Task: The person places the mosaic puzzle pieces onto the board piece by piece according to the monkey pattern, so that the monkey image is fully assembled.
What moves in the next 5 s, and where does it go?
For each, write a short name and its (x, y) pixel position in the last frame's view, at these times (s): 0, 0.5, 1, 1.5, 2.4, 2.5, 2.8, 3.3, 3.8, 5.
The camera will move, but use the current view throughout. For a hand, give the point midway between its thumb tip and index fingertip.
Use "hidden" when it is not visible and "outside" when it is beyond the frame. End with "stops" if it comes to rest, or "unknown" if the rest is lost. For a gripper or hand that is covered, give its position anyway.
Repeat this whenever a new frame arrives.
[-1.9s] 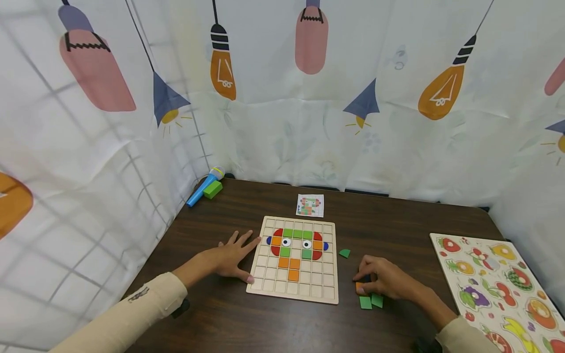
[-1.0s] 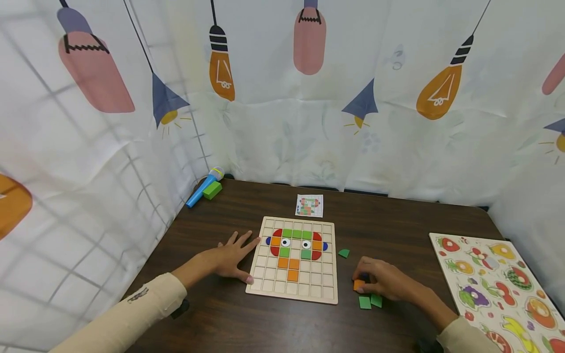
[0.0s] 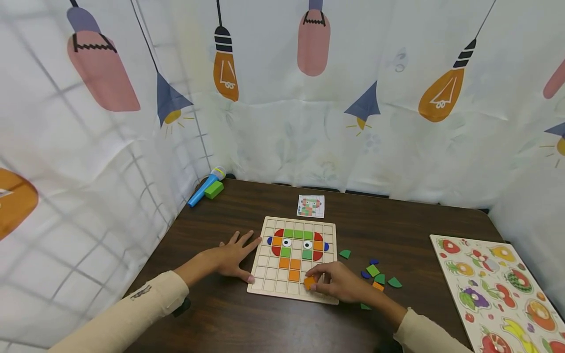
orange square tile: (310, 282) (294, 287) stops
green square tile: (365, 307) (365, 307) (365, 307) (366, 305) (366, 302) (366, 302) (365, 302) (358, 295) (330, 282) (284, 273)
right hand: (300, 288) (283, 294) (284, 294) (291, 288) (353, 307) (353, 308) (353, 308) (345, 301) (316, 288) (275, 279)

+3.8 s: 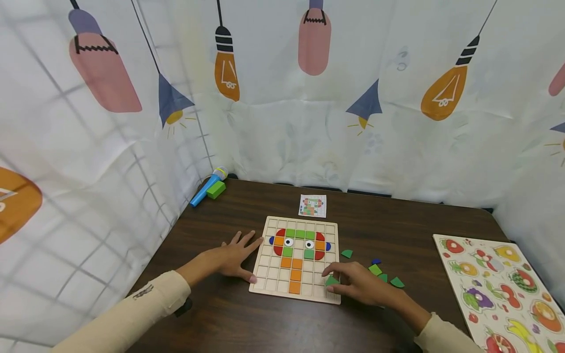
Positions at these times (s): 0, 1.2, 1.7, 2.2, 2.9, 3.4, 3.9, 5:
green square tile: (331, 281) (286, 272) stops
green square tile: (379, 300) (379, 300) (379, 300) (379, 300) (378, 300) (379, 300) (379, 300) (306, 283)
right hand: (317, 288) (277, 278) (277, 278) (314, 269) (369, 303) (370, 306) (368, 305) (295, 289)

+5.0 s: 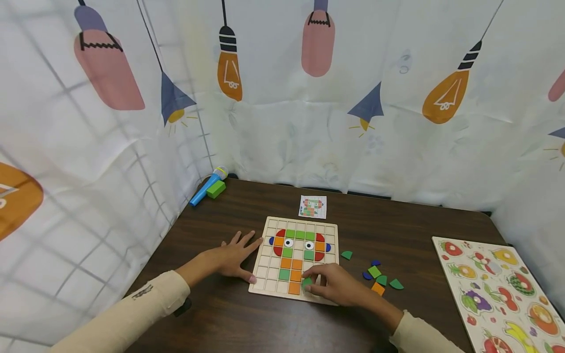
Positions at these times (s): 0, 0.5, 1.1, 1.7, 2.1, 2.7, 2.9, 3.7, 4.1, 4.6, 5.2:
green square tile: (306, 283) (288, 283) (283, 286) stops
green quarter-circle tile: (346, 255) (346, 255) (346, 255) (346, 255) (346, 255) (346, 254) (347, 254) (347, 255) (348, 255) (343, 257) (311, 271)
right hand: (296, 289) (278, 291) (273, 293) (273, 291) (294, 275) (339, 258) (341, 256) (339, 258) (338, 258) (329, 264) (297, 279)

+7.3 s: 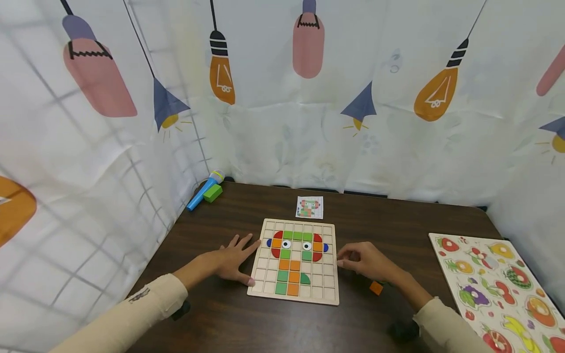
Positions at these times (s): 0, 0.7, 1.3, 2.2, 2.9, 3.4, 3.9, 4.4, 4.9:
light green square tile: hidden (373, 270) (371, 269) (343, 261) (286, 270) (273, 273) stops
right hand: (330, 266) (365, 273) (364, 273) (332, 266) (276, 274) (262, 279) (260, 280) (288, 272) (350, 277)

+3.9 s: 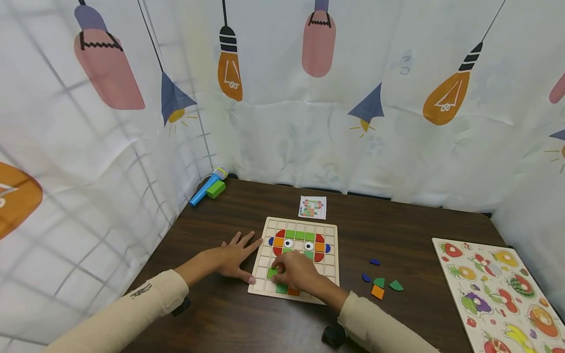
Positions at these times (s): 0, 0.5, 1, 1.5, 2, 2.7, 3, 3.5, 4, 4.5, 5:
green quarter-circle tile: (380, 282) (380, 282) (379, 282) (379, 281) (379, 279) (359, 269) (326, 260) (284, 259) (275, 262) stops
right hand: (262, 278) (290, 271) (352, 278) (372, 285) (371, 282) (349, 274) (314, 266) (273, 263) (265, 265) (267, 265) (303, 257)

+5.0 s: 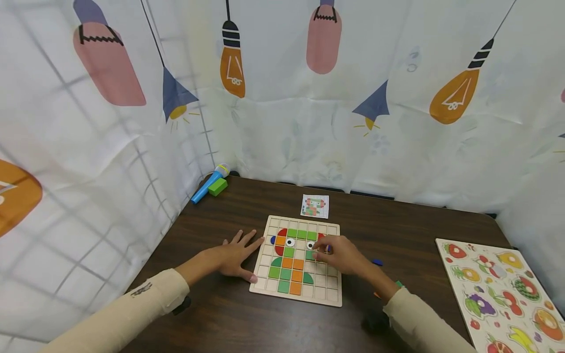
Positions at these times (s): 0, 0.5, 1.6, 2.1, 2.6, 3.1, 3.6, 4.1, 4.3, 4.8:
orange square tile: (381, 292) (381, 292) (383, 291) (379, 293) (344, 284) (296, 285) (275, 282) stops
right hand: (305, 257) (357, 283) (371, 296) (366, 293) (332, 290) (285, 290) (264, 287) (265, 289) (264, 289) (274, 282)

